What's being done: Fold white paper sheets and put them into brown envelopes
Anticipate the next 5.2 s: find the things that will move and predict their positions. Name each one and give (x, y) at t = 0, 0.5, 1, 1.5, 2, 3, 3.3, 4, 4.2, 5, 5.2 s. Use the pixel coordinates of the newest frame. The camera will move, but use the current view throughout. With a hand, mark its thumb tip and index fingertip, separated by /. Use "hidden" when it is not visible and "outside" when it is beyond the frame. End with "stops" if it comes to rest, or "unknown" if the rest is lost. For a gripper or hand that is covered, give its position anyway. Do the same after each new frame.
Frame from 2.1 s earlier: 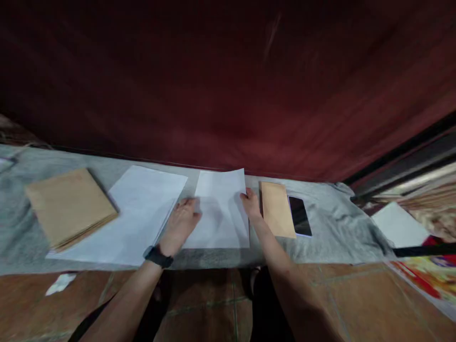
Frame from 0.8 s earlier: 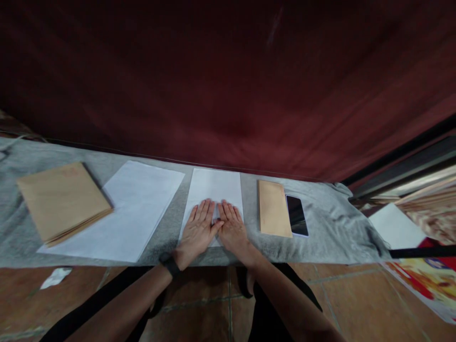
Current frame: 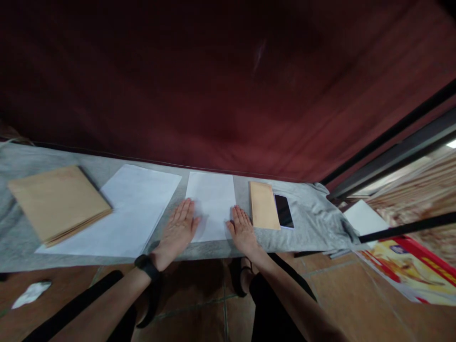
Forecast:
white paper sheet: (209, 206) (209, 206) (212, 207) (211, 220) (210, 220) (210, 218) (210, 219) (213, 210) (213, 208) (211, 205) (211, 205)
left hand: (199, 219)/(194, 204) (209, 243)/(213, 225) (193, 239)/(211, 229) (211, 214)/(214, 203) (215, 195)/(213, 186) (166, 255)/(196, 232) (176, 253)/(198, 235) (189, 224)/(183, 231) (189, 216)/(181, 224) (189, 210)/(185, 217) (189, 209)/(185, 215)
right hand: (230, 224)/(233, 210) (223, 237)/(223, 220) (231, 227)/(226, 215) (222, 208)/(220, 198) (217, 202)/(218, 192) (243, 232)/(229, 217) (247, 250)/(230, 230) (237, 222)/(237, 231) (237, 217)/(235, 224) (235, 210)/(236, 214) (235, 208)/(237, 212)

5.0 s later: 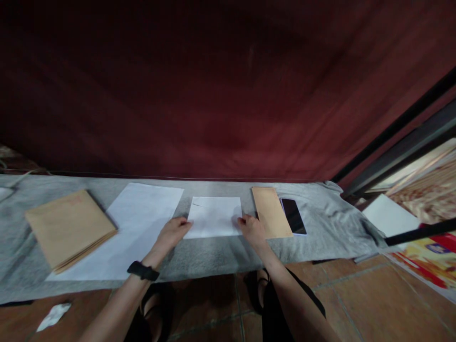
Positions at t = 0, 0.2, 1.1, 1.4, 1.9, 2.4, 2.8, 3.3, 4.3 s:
left hand: (192, 224)/(189, 231) (192, 222)/(189, 230) (191, 213)/(190, 217) (191, 214)/(189, 216) (192, 213)/(188, 215) (215, 211)/(213, 203) (230, 211)/(226, 200) (217, 213)/(208, 200) (203, 216)/(196, 203)
right hand: (240, 220)/(242, 224) (240, 217)/(242, 221) (240, 210)/(244, 214) (240, 209)/(244, 207) (217, 219)/(218, 207) (218, 220)/(217, 208) (220, 223)/(218, 208) (221, 219)/(224, 206) (207, 221)/(210, 208)

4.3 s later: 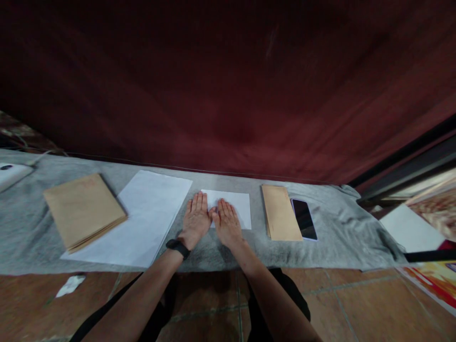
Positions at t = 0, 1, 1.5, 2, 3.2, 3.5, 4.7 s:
left hand: (210, 209)/(204, 196) (239, 221)/(236, 205) (224, 217)/(216, 201) (212, 215)/(204, 202) (215, 207)/(213, 194) (212, 208)/(207, 195) (210, 210)/(205, 197)
right hand: (215, 215)/(218, 203) (239, 215)/(243, 203) (237, 215)/(244, 202) (242, 212)/(248, 201) (233, 207)/(238, 196) (238, 208)/(245, 197) (236, 221)/(238, 207)

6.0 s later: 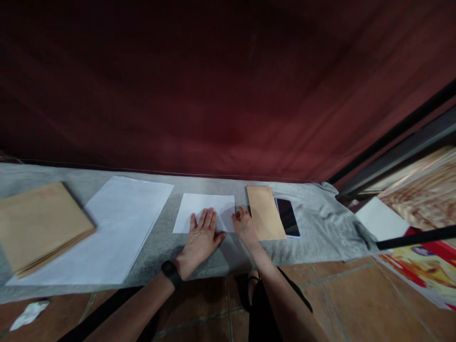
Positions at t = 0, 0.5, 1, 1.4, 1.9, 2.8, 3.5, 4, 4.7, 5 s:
white paper sheet: (206, 214) (200, 185) (204, 218) (203, 222) (206, 223) stops
left hand: (222, 233)/(217, 214) (198, 201)/(207, 202) (199, 228)/(205, 228) (205, 236)/(209, 241) (212, 242)/(212, 226) (199, 239)/(201, 220) (190, 235)/(188, 216) (203, 250)/(208, 229) (201, 247)/(201, 227) (201, 246)/(201, 227)
right hand: (235, 216)/(236, 209) (237, 204)/(228, 203) (229, 216)/(229, 213) (230, 221)/(227, 218) (234, 223)/(231, 219) (203, 243)/(208, 224) (219, 239)/(225, 220) (209, 249)/(211, 228) (226, 239)/(232, 223) (217, 230)/(219, 213)

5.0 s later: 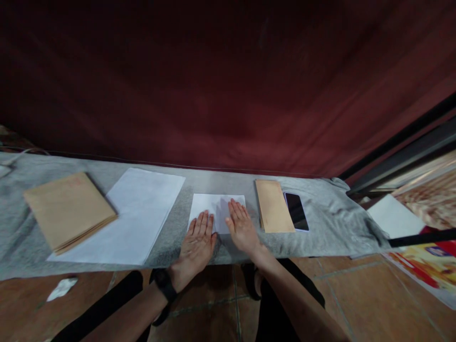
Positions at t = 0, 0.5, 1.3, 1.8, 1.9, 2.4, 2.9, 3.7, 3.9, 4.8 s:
left hand: (212, 235)/(212, 218) (213, 234)/(212, 217) (229, 212)/(221, 197) (211, 210)/(204, 196) (211, 210)/(204, 197) (209, 211)/(204, 197) (210, 210)/(204, 197) (232, 229)/(226, 210) (230, 231)/(222, 212) (203, 227)/(202, 211)
right hand: (228, 220)/(229, 204) (219, 213)/(223, 199) (230, 212)/(232, 198) (233, 209)/(240, 198) (231, 207)/(237, 196) (214, 209)/(220, 197) (226, 209)/(235, 197) (235, 211)/(243, 198) (236, 210)/(245, 198) (229, 225)/(234, 208)

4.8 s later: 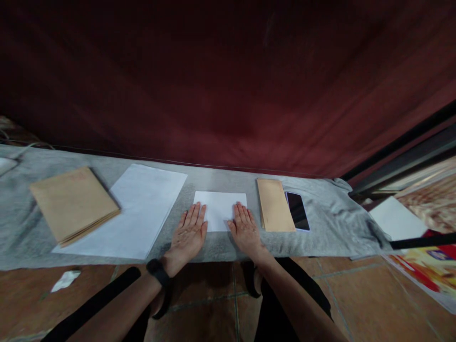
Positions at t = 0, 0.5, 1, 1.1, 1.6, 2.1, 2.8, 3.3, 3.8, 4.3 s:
left hand: (204, 224)/(203, 207) (218, 215)/(217, 200) (216, 211)/(217, 197) (215, 209)/(216, 196) (211, 208)/(207, 194) (202, 210)/(196, 197) (219, 239)/(217, 218) (214, 239)/(216, 220) (204, 232)/(198, 213) (225, 240)/(224, 220)
right hand: (230, 223)/(235, 206) (231, 210)/(235, 196) (218, 206)/(221, 195) (219, 205)/(223, 194) (230, 207)/(239, 195) (236, 209)/(245, 197) (237, 211)/(245, 198) (223, 235)/(228, 216) (236, 231)/(243, 214) (226, 226)/(226, 211)

